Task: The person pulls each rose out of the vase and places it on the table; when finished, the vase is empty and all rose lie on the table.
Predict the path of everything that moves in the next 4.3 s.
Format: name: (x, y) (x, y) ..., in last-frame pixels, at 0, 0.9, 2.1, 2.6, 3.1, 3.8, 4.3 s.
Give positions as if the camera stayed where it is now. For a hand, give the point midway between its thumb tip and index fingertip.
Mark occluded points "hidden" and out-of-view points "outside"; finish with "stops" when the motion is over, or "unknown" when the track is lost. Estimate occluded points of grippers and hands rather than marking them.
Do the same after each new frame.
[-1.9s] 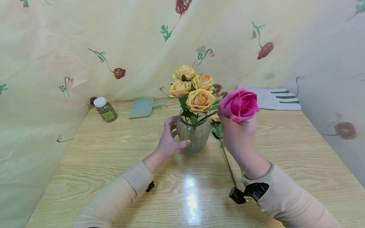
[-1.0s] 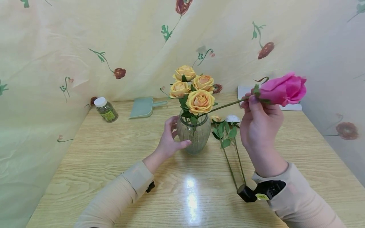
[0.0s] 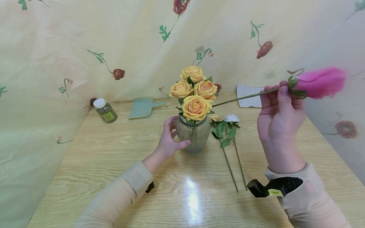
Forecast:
pink rose: (319, 84) (336, 36) (343, 57) (338, 66) (321, 73) (295, 82) (265, 89)
right hand: (289, 84) (298, 54) (311, 66) (312, 73) (304, 79) (286, 92) (267, 101)

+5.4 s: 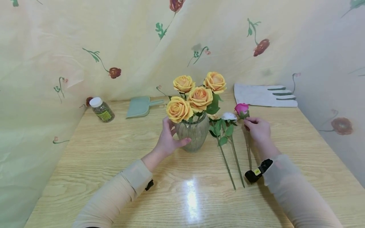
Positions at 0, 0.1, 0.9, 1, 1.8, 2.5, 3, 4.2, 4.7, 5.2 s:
yellow rose: (214, 82) (214, 82) (214, 82) (214, 82) (214, 82) (212, 81) (214, 82) (264, 64) (286, 70) (312, 74)
right hand: (251, 120) (250, 121) (251, 119) (249, 116) (220, 101) (213, 98) (212, 96) (246, 81) (264, 83) (292, 84)

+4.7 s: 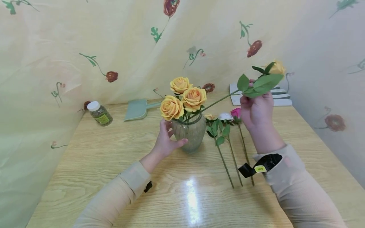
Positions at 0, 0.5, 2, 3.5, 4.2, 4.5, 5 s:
yellow rose: (276, 70) (302, 73) (277, 88) (249, 114) stops
right hand: (256, 82) (282, 82) (277, 103) (257, 125) (253, 112) (241, 109) (221, 107)

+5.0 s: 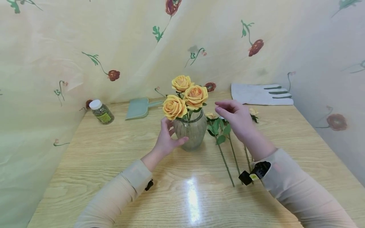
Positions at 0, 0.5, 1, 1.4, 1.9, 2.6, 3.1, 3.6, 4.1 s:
yellow rose: (196, 97) (196, 97) (196, 95) (197, 95) (208, 90) (233, 78) (256, 74) (281, 75) (295, 82)
right hand: (222, 105) (204, 111) (199, 109) (200, 108) (205, 103) (222, 94) (240, 88) (262, 85) (277, 88)

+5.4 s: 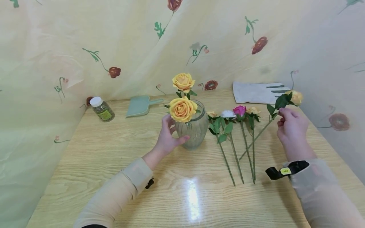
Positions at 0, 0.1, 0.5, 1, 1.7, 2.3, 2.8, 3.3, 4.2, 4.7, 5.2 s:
yellow rose: (295, 98) (294, 99) (281, 105) (275, 108) (268, 112) stops
yellow rose: (183, 110) (183, 110) (183, 110) (183, 110) (183, 110) (183, 110) (183, 110) (183, 110) (184, 110) (203, 93) (226, 79)
right hand: (286, 107) (285, 108) (279, 113) unknown

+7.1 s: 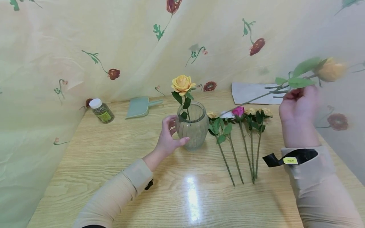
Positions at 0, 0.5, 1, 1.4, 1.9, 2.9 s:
yellow rose: hidden hidden (301, 88) (293, 101) (282, 110) (281, 112)

